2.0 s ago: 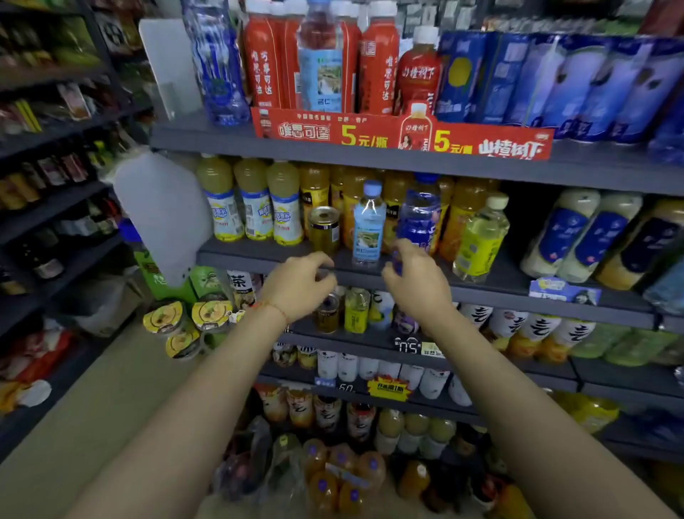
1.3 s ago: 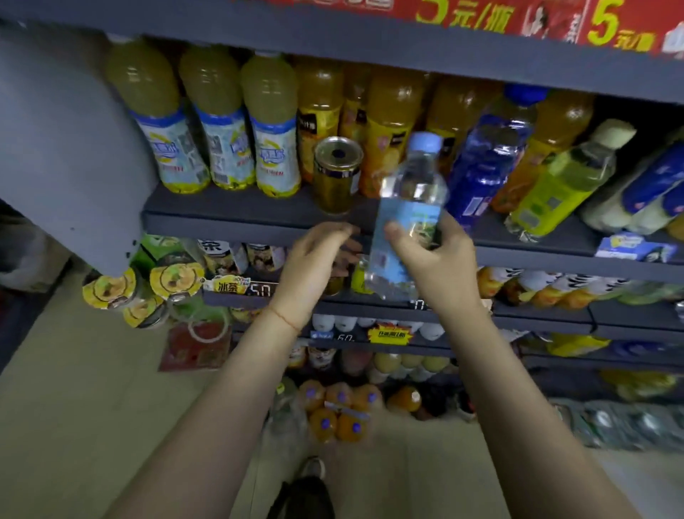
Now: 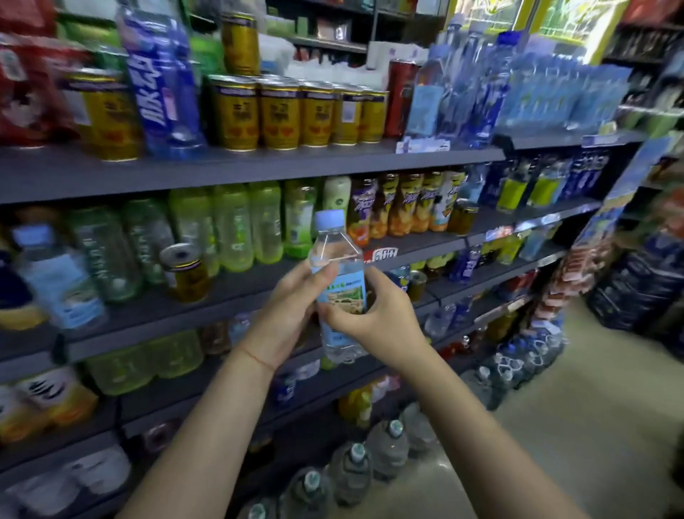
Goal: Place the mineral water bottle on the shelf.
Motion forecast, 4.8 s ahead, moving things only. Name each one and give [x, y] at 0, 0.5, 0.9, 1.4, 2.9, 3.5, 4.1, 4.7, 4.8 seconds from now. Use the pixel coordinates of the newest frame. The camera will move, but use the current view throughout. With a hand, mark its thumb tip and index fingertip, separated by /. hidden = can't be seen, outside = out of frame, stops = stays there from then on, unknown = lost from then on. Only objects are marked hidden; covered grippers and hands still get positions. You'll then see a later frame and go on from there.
clear water bottle with light blue label: [340, 289] [514, 153] [578, 108] [523, 90] stops
clear water bottle with light blue label: [427, 96] [427, 96] [427, 96] [427, 96] [447, 86] [557, 64] [508, 90] [533, 89] [533, 89]
left hand: [340, 269]/[346, 261] [504, 149]/[500, 137] [563, 121]/[568, 101] [514, 108]/[494, 97] [449, 118]/[453, 117] [533, 104]/[532, 82] [495, 114]/[486, 97] [546, 145]/[543, 145] [521, 176]/[520, 180]
right hand: [321, 307]/[336, 286] [492, 164]/[495, 157] [555, 123]/[557, 111] [522, 111]/[524, 99] [439, 107]/[443, 96] [543, 80]/[554, 68] [512, 113]/[508, 109] [565, 138]/[555, 140] [538, 168]/[531, 171]

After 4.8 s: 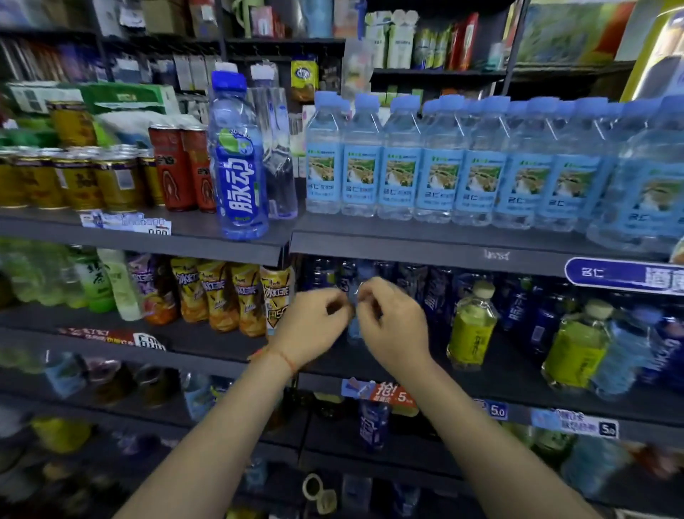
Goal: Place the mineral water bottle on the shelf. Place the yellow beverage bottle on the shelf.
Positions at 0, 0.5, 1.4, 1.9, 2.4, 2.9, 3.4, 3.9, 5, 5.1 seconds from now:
clear water bottle with light blue label: [360, 294] [362, 304] [368, 238] [313, 159] [319, 156] [319, 163] stops
yellow-label beverage bottle: [471, 326] [471, 326] [471, 326] [471, 326] [471, 326] [467, 319] [477, 321] outside outside outside
left hand: [346, 303]/[353, 309] [336, 314]/[346, 314] [384, 290]/[360, 212] [339, 181]/[298, 167] [341, 194]/[298, 168] [387, 341]/[393, 345] [490, 356]/[468, 311] outside outside outside
right hand: [366, 296]/[361, 298] [344, 301]/[369, 290] [372, 255]/[377, 195] [358, 218]/[370, 204] [368, 229]/[372, 224] [450, 316]/[506, 295] [460, 326]/[478, 316] outside outside outside

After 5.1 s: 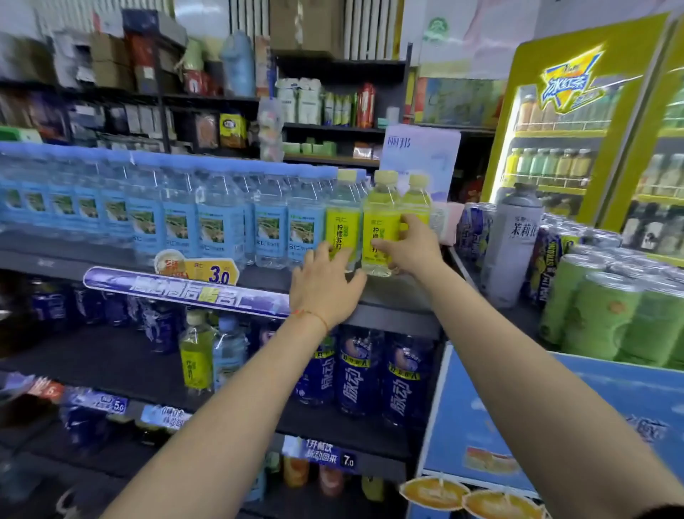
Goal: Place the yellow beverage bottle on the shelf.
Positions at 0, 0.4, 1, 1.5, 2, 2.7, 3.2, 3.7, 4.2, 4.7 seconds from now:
yellow-label beverage bottle: [197, 351] [197, 351] [197, 351] [199, 351] [186, 361] [317, 240] [412, 230] stops
left hand: [358, 267]/[350, 247] [355, 272]/[351, 248] [254, 366]/[257, 381] [199, 363]/[179, 341] [190, 367]/[174, 335] [334, 263]/[301, 201] [390, 279]/[379, 243] [387, 284]/[380, 244] [240, 360]/[251, 359] [143, 369]/[155, 367]
right hand: [365, 239]/[398, 216] [393, 247]/[402, 232] [293, 330]/[301, 348] [219, 350]/[222, 310] [219, 346]/[217, 314] [303, 278]/[335, 253] [395, 241]/[420, 232] [417, 252]/[435, 226] [273, 376]/[274, 389] [202, 348]/[234, 343]

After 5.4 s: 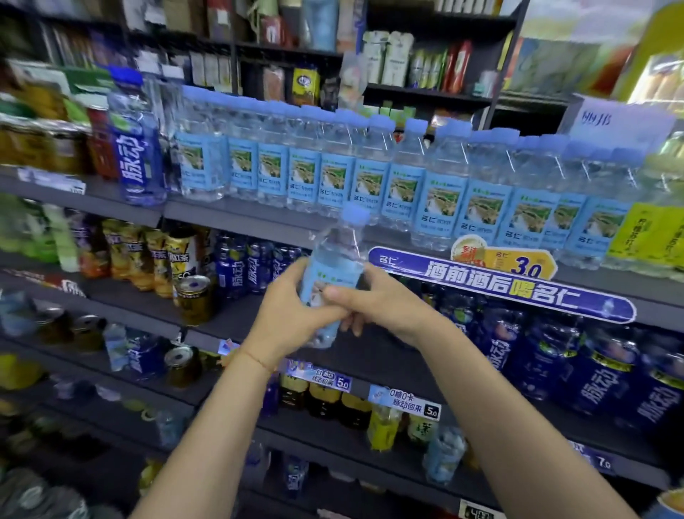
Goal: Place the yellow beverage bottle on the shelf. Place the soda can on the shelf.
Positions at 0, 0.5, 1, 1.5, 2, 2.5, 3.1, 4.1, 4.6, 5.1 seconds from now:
clear water bottle with light blue label: [332, 276] [389, 176] [398, 174] [408, 184] hidden hidden hidden hidden hidden hidden
gold soda can: [196, 300] [196, 300] [196, 300] [196, 300] [192, 297] [147, 307] outside outside [68, 97] [79, 103]
left hand: [349, 310]/[336, 276] [423, 186]/[380, 161] [393, 194]/[373, 163] [192, 307]/[202, 312] [170, 306]/[177, 290] [118, 298]/[136, 310] outside outside outside/[10, 122] outside/[12, 122]
right hand: [318, 291]/[321, 278] [433, 213]/[441, 173] [412, 219]/[408, 188] [237, 322]/[231, 312] [172, 292]/[198, 289] [153, 290]/[158, 299] outside outside/[10, 60] [45, 92]/[91, 81] [59, 99]/[93, 101]

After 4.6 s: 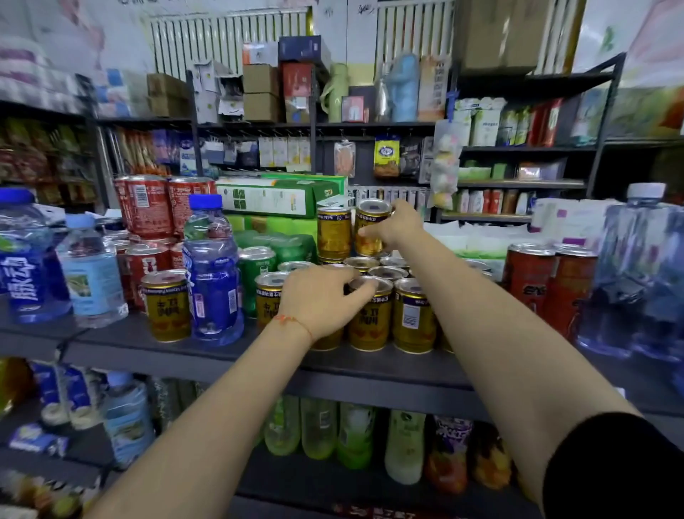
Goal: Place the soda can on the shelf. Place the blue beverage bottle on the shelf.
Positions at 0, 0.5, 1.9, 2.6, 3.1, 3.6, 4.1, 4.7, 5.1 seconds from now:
dark blue Mizone beverage bottle: [213, 271] [213, 271] [159, 407] outside outside outside outside outside outside
left hand: [373, 278]/[357, 282] [375, 278]/[357, 281] [120, 426]/[160, 423] outside outside outside outside outside outside
right hand: [357, 227]/[394, 202] [360, 231]/[386, 225] [115, 395]/[168, 372] outside outside outside outside outside outside

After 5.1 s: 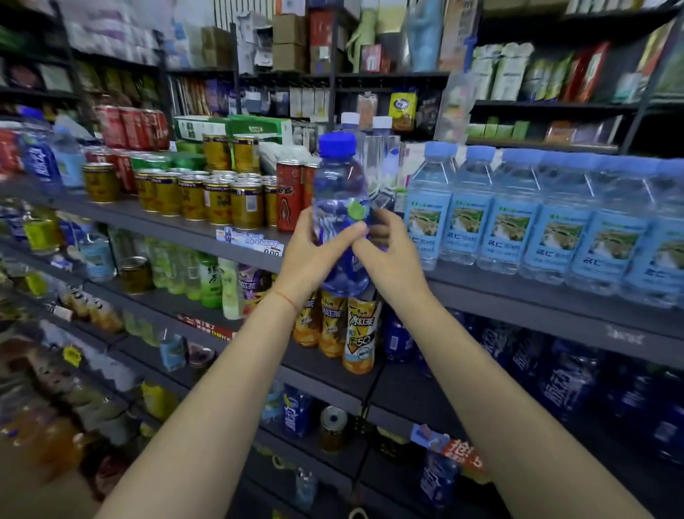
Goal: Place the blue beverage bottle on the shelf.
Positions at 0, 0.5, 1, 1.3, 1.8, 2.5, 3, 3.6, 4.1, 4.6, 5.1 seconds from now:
dark blue Mizone beverage bottle: [342, 214] [363, 370] [485, 362] [486, 356] [488, 344] stops
dark blue Mizone beverage bottle: [438, 478] [438, 478] [438, 478] [438, 478] [438, 478] [432, 483] [423, 498] [295, 477] [466, 395] [531, 373] [535, 361]
left hand: [360, 225]/[337, 209] [388, 376]/[376, 351] [465, 378]/[447, 347] [463, 373]/[450, 348] [446, 377]/[446, 366] [407, 486]/[415, 496] [406, 518]/[395, 492] [313, 476]/[307, 456] [475, 443]/[446, 388] [555, 390]/[514, 374] [543, 415]/[517, 378]
right hand: [354, 233]/[369, 207] [359, 404]/[364, 362] [467, 382]/[490, 351] [464, 357]/[490, 340] [480, 377]/[487, 374] [430, 462]/[443, 461] [414, 473]/[426, 471] [305, 501]/[311, 471] [454, 441]/[470, 405] [535, 401]/[555, 383] [540, 426]/[531, 398]

